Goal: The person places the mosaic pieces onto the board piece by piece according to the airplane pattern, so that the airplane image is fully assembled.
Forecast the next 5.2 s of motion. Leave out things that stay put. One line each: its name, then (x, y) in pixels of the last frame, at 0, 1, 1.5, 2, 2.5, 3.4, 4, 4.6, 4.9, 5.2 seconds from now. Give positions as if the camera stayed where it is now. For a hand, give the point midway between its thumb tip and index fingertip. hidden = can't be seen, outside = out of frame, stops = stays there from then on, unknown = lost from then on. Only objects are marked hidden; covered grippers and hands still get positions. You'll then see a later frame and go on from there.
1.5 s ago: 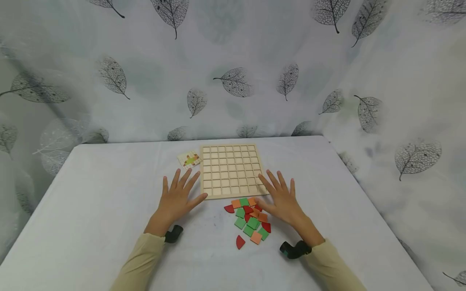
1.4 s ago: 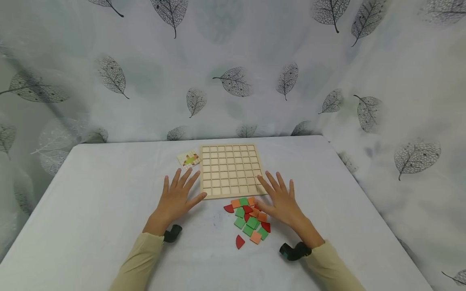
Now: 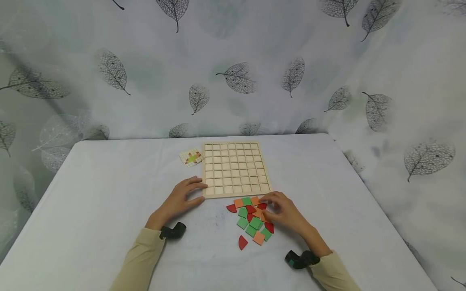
red quarter-circle tile: (262, 206) (263, 206) (264, 206) (266, 202) (266, 194) (264, 183) (262, 174) (260, 166) (259, 162) (259, 159)
right hand: (264, 207) (264, 209) (265, 208) (266, 204) (267, 197) (265, 184) (263, 176) (260, 167) (260, 163) (259, 160)

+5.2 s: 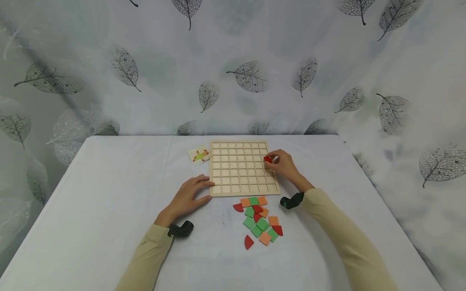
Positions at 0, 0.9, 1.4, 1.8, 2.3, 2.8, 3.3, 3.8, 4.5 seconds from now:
right hand: (268, 160) (266, 158) (267, 159) (268, 161) (270, 165) (269, 172) (268, 182) (263, 197) (264, 203)

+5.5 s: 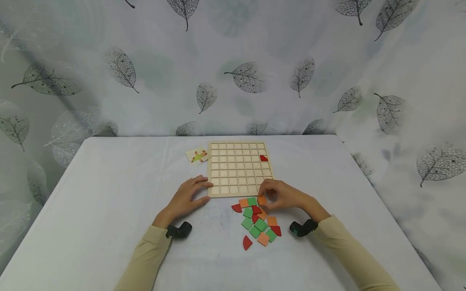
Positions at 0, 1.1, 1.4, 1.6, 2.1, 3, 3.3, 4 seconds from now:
orange square tile: (262, 200) (267, 184) (267, 179) (267, 176) (265, 169) (264, 164) stops
right hand: (263, 203) (268, 185) (268, 180) (268, 178) (267, 170) stops

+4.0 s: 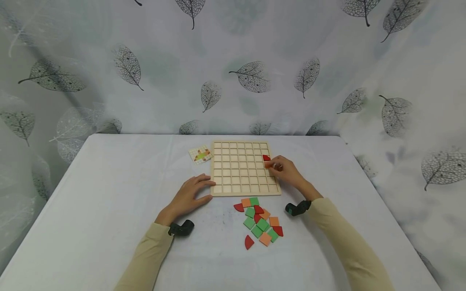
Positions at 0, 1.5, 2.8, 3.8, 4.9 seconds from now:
red quarter-circle tile: (258, 209) (258, 209) (258, 209) (256, 211) (265, 188)
right hand: (269, 167) (262, 199) (258, 214) (259, 214) (269, 190)

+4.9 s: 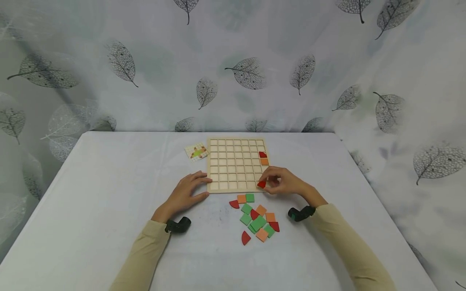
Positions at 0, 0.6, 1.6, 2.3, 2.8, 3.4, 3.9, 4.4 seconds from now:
red quarter-circle tile: (261, 184) (266, 175) (266, 169) stops
right hand: (265, 186) (268, 177) (266, 169) (264, 167) (265, 168) stops

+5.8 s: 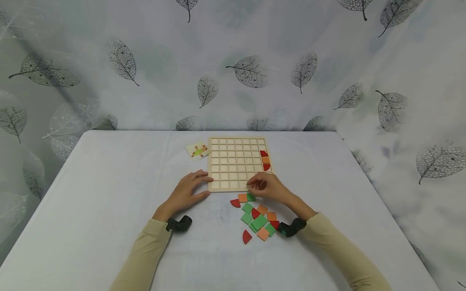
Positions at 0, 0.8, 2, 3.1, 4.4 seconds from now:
orange square tile: (242, 198) (243, 199) (244, 200) (257, 180) (260, 168)
right hand: (251, 189) (243, 202) (244, 202) (257, 183) (260, 169)

